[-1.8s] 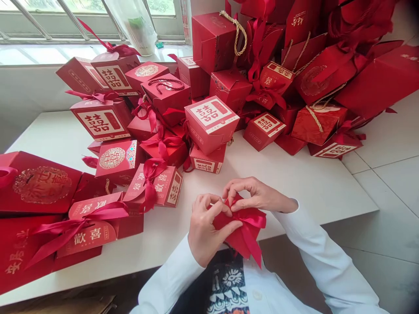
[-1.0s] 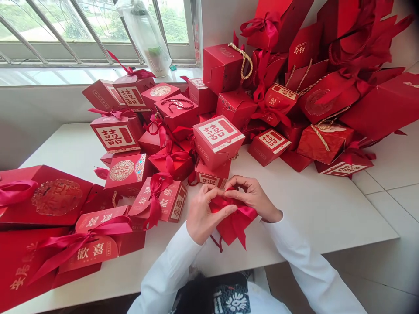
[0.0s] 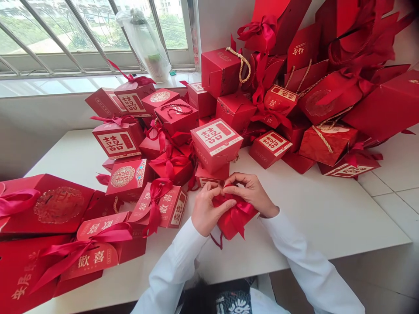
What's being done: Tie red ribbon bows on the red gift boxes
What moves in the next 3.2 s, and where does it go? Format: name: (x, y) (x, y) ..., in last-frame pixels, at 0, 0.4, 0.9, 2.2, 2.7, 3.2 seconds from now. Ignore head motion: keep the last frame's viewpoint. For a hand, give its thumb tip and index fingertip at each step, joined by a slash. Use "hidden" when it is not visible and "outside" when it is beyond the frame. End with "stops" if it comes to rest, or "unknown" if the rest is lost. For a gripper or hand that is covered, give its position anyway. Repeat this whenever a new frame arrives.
left hand: (235, 200)/(231, 199) (235, 199)/(228, 201) (236, 200)/(229, 201) (228, 212)/(220, 200) (220, 213)/(215, 206) (242, 239)/(233, 185)
right hand: (224, 186)/(226, 188) (248, 204)/(252, 208) (245, 196)/(255, 206) (255, 192)/(254, 187) (257, 232)/(244, 201) (260, 223)/(250, 204)

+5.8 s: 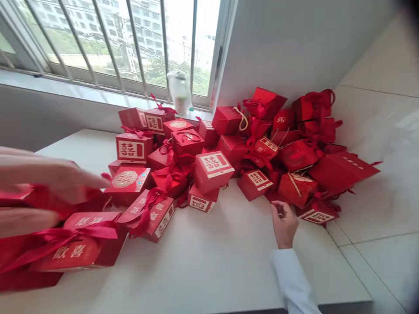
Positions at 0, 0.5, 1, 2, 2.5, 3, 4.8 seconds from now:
red gift box with gold lettering and satin ribbon: (340, 173) (342, 164) (306, 175) (240, 195) (239, 205) (238, 217) (216, 194)
red box with cream double-happiness label: (213, 170) (213, 170) (213, 170) (213, 170) (218, 162) (292, 226) (295, 224)
right hand: (272, 204)/(272, 204) (329, 175)/(373, 163) unknown

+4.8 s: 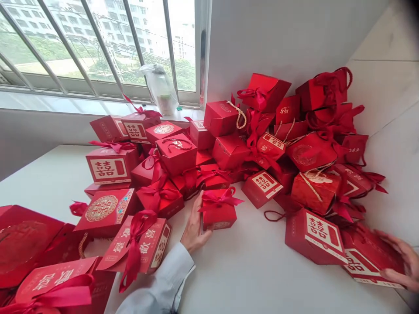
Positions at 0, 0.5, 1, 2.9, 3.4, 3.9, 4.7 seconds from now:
left hand: (212, 224)/(206, 194) (204, 222)/(195, 188) (205, 197)/(211, 195) (214, 206)/(216, 200) (216, 203)/(213, 208) (198, 238)/(193, 239) (214, 201)/(213, 207)

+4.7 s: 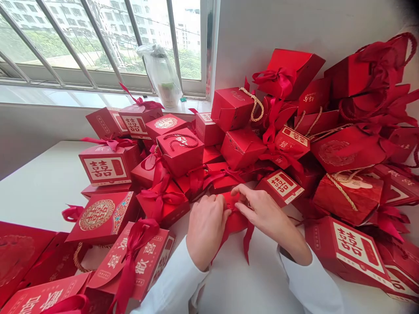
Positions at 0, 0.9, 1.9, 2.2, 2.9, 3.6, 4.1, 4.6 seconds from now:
left hand: (225, 207)/(223, 214) (221, 208)/(223, 210) (222, 203)/(224, 212) (220, 204)/(220, 213) (228, 207)/(228, 206) (194, 215)/(206, 215) (222, 210)/(218, 215) (220, 216)/(215, 222)
right hand: (241, 204)/(232, 199) (246, 209)/(240, 210) (243, 205)/(246, 208) stops

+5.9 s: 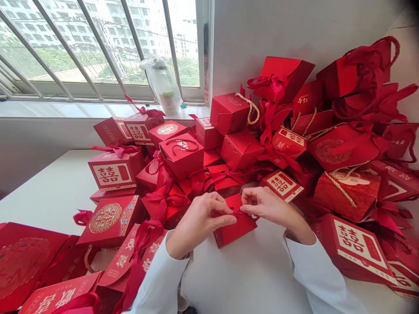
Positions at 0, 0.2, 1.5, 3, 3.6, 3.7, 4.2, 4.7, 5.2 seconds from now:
red gift box with gold lettering and satin ribbon: (234, 222) (234, 223) (237, 222) (242, 233) (247, 229) (248, 229) (246, 229) (243, 225) (238, 219)
left hand: (238, 218)/(236, 223) (245, 218)/(249, 219) (234, 210)/(238, 199) (247, 217)/(243, 188) (243, 217)/(246, 208) (246, 218)/(247, 211) (246, 216)/(242, 220) (236, 216)/(233, 222) (234, 205)/(228, 215)
right hand: (243, 208)/(247, 210) (243, 209)/(245, 210) (252, 215)/(251, 217) (238, 202)/(233, 198) (242, 195)/(248, 195) (248, 197)/(251, 196) (278, 264)/(262, 265) (245, 233)/(250, 227) (255, 245)/(259, 234)

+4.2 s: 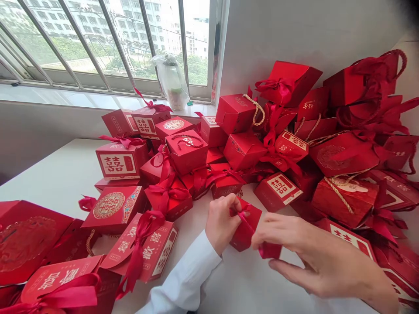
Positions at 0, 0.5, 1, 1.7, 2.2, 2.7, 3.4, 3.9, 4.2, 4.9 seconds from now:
red gift box with gold lettering and satin ribbon: (244, 225) (242, 222) (237, 215) (238, 214) (236, 215) (236, 216) (237, 215) (235, 216) stops
left hand: (245, 214)/(241, 216) (235, 213)/(232, 218) (234, 202)/(227, 212) (234, 200)/(228, 210) (229, 205)/(228, 210) (232, 201)/(228, 210) (236, 202)/(235, 204) (230, 195)/(234, 195) (229, 200)/(236, 197) (234, 203)/(233, 195)
right hand: (273, 259)/(258, 259) (243, 229)/(248, 224) (252, 241)/(257, 231) (268, 240)/(261, 233) (249, 213)/(246, 216) (244, 231)/(250, 226) (243, 206)/(242, 198) (242, 202)/(232, 194) (240, 202)/(232, 202) (237, 202)/(238, 204)

